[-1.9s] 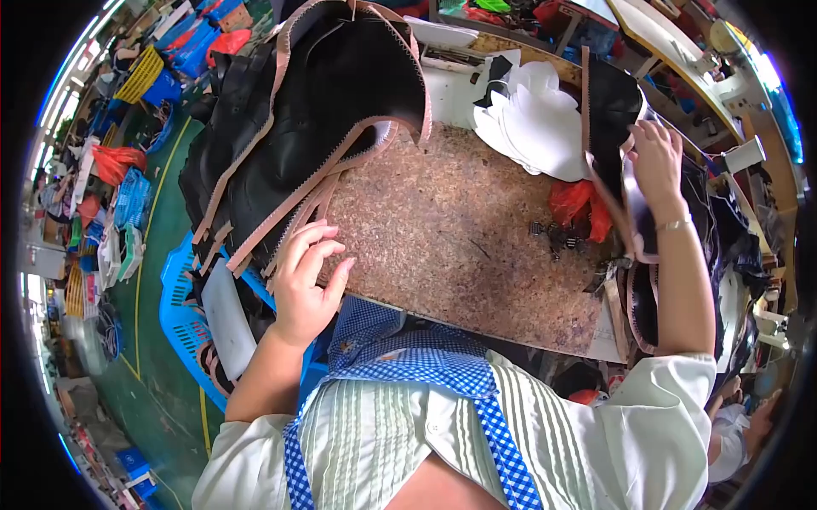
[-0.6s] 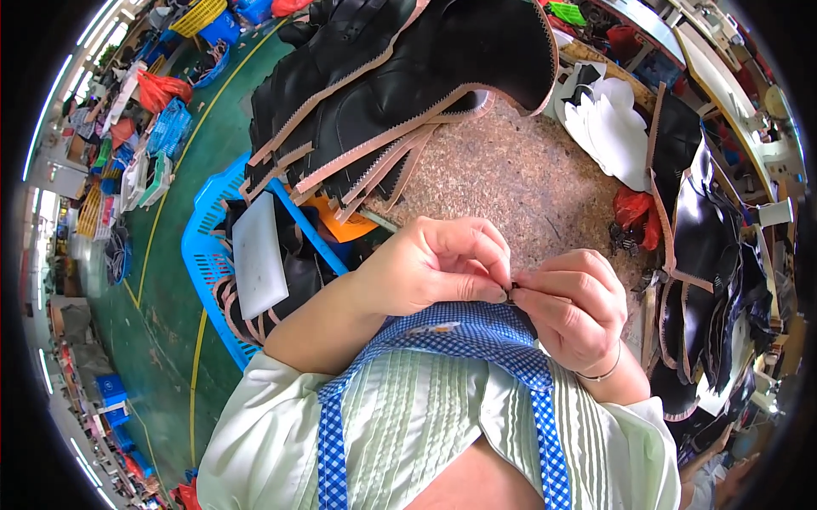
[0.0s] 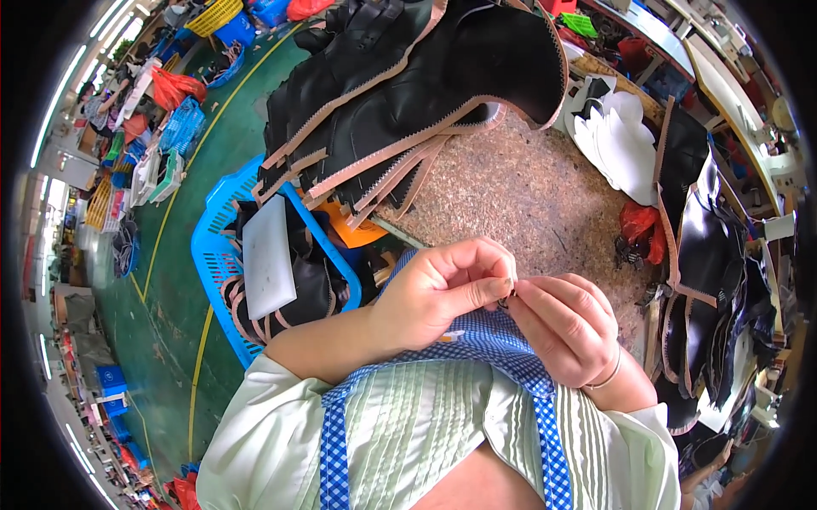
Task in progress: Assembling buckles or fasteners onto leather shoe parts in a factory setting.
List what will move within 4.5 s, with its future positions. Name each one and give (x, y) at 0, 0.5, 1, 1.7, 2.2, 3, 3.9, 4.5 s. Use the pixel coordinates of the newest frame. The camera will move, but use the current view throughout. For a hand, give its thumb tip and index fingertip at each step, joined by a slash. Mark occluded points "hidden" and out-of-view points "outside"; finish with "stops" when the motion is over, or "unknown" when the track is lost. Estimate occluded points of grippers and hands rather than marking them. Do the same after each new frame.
black leather shoe upper with tan trim: (419, 89) (419, 89) (419, 89) (412, 58) (454, 307) (456, 326) (515, 275) (510, 269)
small metal buckle: (506, 300) (516, 297) (570, 241) (537, 282) (510, 313) (511, 322) (527, 312) (526, 309)
left hand: (501, 286)/(505, 284) (507, 292)/(504, 283) (447, 73)/(439, 56) (440, 37)/outside (496, 301)/(504, 278) (501, 303)/(492, 286) (508, 318)/(496, 284) (506, 300)/(492, 272)
right hand: (521, 320)/(516, 302) (522, 307)/(526, 300) (567, 251)/(574, 236) (557, 326)/(565, 312) (510, 323)/(511, 307) (511, 332)/(514, 317) (527, 318)/(554, 306) (531, 314)/(556, 307)

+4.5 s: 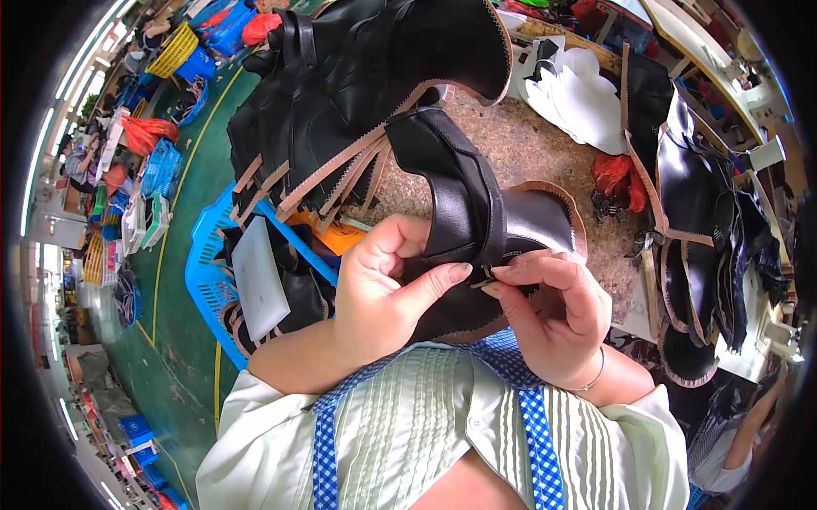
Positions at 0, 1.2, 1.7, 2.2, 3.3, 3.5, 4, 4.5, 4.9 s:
black leather shoe upper with tan trim: (475, 242) (463, 254) (476, 246) (492, 228) (479, 256) (487, 252) (508, 247) (504, 226) (722, 151)
left hand: (464, 271)/(443, 245) (462, 270)/(448, 260) (482, 302)/(473, 258) (464, 299)/(471, 269) (451, 323)/(457, 286) (450, 330)/(457, 294) (423, 330)/(474, 299) (448, 265)/(474, 240) (391, 120)/(373, 86)
right hand: (494, 282)/(516, 268) (501, 278)/(529, 207) (491, 295)/(510, 223) (512, 290)/(520, 278) (510, 288)/(536, 225) (505, 311)/(511, 276) (500, 356)/(500, 359) (523, 275)/(522, 244) (733, 138)/(734, 128)

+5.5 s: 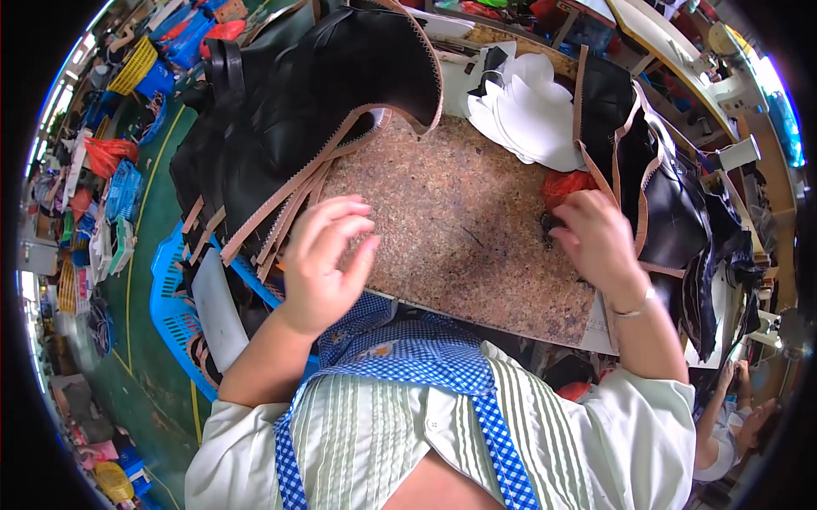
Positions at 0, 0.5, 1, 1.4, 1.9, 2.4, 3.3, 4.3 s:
black leather shoe upper with tan trim: (300, 108) (300, 108) (300, 108) (300, 108) (300, 108) (300, 108) (342, 173) (335, 352)
small metal buckle: hidden hidden (417, 227) (405, 280) (387, 305) (396, 307) (403, 348) (389, 350)
left hand: (368, 238)/(366, 227) (409, 270)/(405, 262) (409, 229)/(419, 226) (393, 272)/(405, 272) (383, 288)/(384, 287) (393, 292)/(388, 290) (343, 169)/(339, 144) (360, 366)/(370, 334)
right hand: (565, 228)/(562, 213) (543, 205)/(542, 198) (422, 243)/(423, 237) (418, 288)/(408, 277) (405, 321)/(398, 309) (411, 315)/(403, 308) (417, 346)/(408, 338) (403, 356)/(389, 345)

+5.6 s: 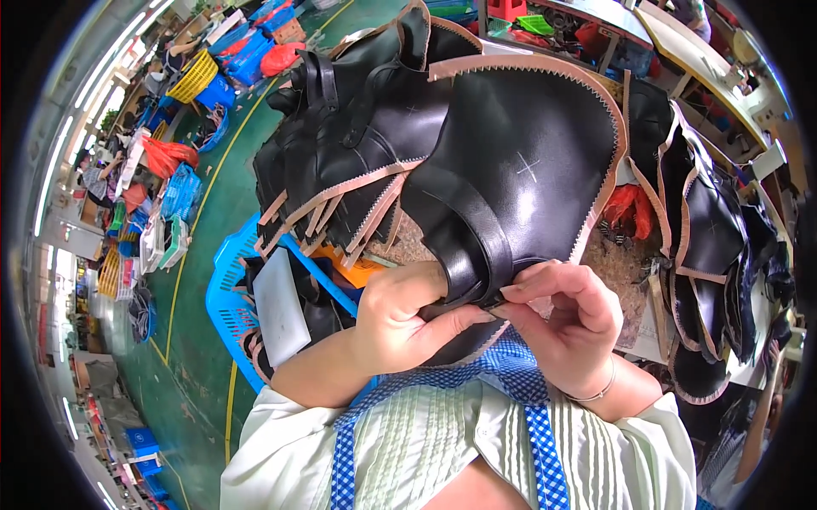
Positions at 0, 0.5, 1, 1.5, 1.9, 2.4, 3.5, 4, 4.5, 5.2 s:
black leather shoe upper with tan trim: (492, 223) (445, 273) (469, 288) (476, 290) (479, 292) (467, 306) (487, 288) (477, 275) (460, 291) (471, 287)
small metal buckle: (494, 303) hidden hidden hidden hidden hidden (431, 330) hidden hidden hidden
left hand: (484, 317)/(468, 299) (453, 333)/(461, 314) (436, 338)/(469, 307) (445, 338)/(468, 326) (453, 333)/(462, 314) (456, 315)/(447, 281) (453, 346)/(453, 294) (444, 349)/(459, 328) (449, 355)/(465, 322) (446, 346)/(471, 318)
right hand: (509, 304)/(530, 275) (509, 305)/(512, 288) (505, 340)/(507, 315) (508, 343)/(510, 316) (503, 342)/(503, 314) (491, 338)/(489, 315) (489, 321)/(495, 311) (505, 339)/(516, 331) (492, 355)/(491, 347) (508, 326)/(490, 284)

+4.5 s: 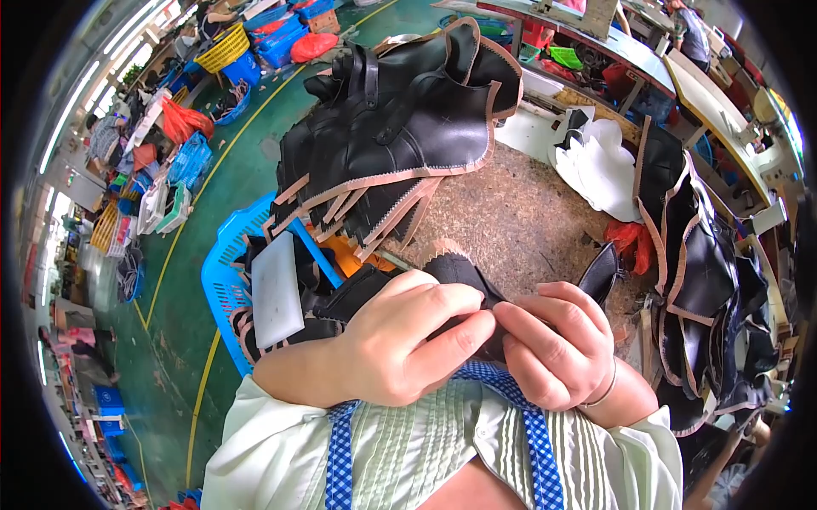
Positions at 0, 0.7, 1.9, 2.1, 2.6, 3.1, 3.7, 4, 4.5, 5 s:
black leather shoe upper with tan trim: (475, 293) (483, 290) (474, 302) (472, 305) (720, 212) (706, 260) stops
black leather shoe upper with tan trim: (396, 134) (396, 134) (396, 134) (396, 134) (396, 134) (432, 126) (474, 191) (445, 188) stops
small metal buckle: hidden hidden hidden hidden (736, 213) (726, 229) (712, 249) stops
small metal buckle: hidden hidden hidden hidden hidden hidden hidden (525, 256) (509, 296) (497, 307)
left hand: (464, 348)/(488, 315) (461, 340)/(493, 313) (447, 336)/(481, 299) (453, 332)/(476, 297) (425, 111)/(392, 72) (437, 110)/(429, 83) (490, 196)/(497, 153) (522, 266)/(527, 251) (502, 299)/(506, 292) (488, 293)/(496, 295)
right hand: (505, 352)/(508, 342) (519, 329)/(512, 286) (494, 354)/(490, 332) (493, 342)/(492, 319) (741, 204)/(738, 202) (725, 249)/(745, 236) (588, 247)/(584, 238) (552, 263)/(542, 252) (509, 301)/(510, 259) (510, 331)/(504, 310)

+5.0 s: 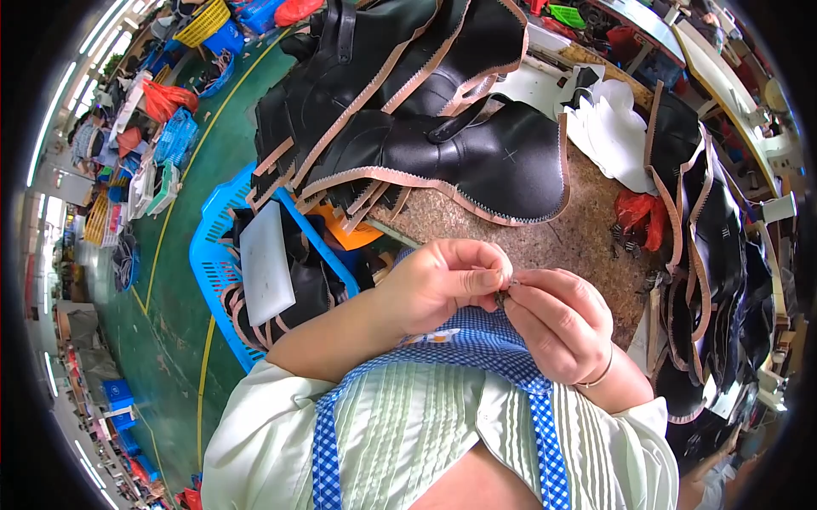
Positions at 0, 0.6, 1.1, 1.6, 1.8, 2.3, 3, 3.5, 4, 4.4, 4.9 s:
black leather shoe upper with tan trim: (437, 153) (437, 153) (437, 153) (442, 163) (457, 168) (438, 296) (454, 289) (513, 265) (504, 255) (514, 237) (500, 241)
small metal buckle: (503, 295) (513, 275) (515, 267) (551, 236) (574, 239) (502, 309) (501, 312) (533, 292) (526, 288) (535, 288) (528, 295)
left hand: (493, 278)/(502, 279) (493, 283)/(506, 266) (503, 272)/(513, 253) (430, 172)/(416, 127) (447, 184)/(438, 152) (462, 324)/(500, 268) (475, 334)/(504, 270) (518, 322)/(510, 269) (511, 308)/(494, 272) (510, 303)/(506, 273) (506, 310)/(501, 283)
right hand: (518, 321)/(512, 299) (516, 288)/(523, 276) (520, 285)/(523, 268) (556, 247)/(561, 233) (570, 252)/(583, 242) (508, 321)/(507, 303) (505, 320)/(506, 305) (529, 303)/(583, 262) (532, 299)/(572, 279) (538, 300)/(585, 270) (531, 300)/(561, 260)

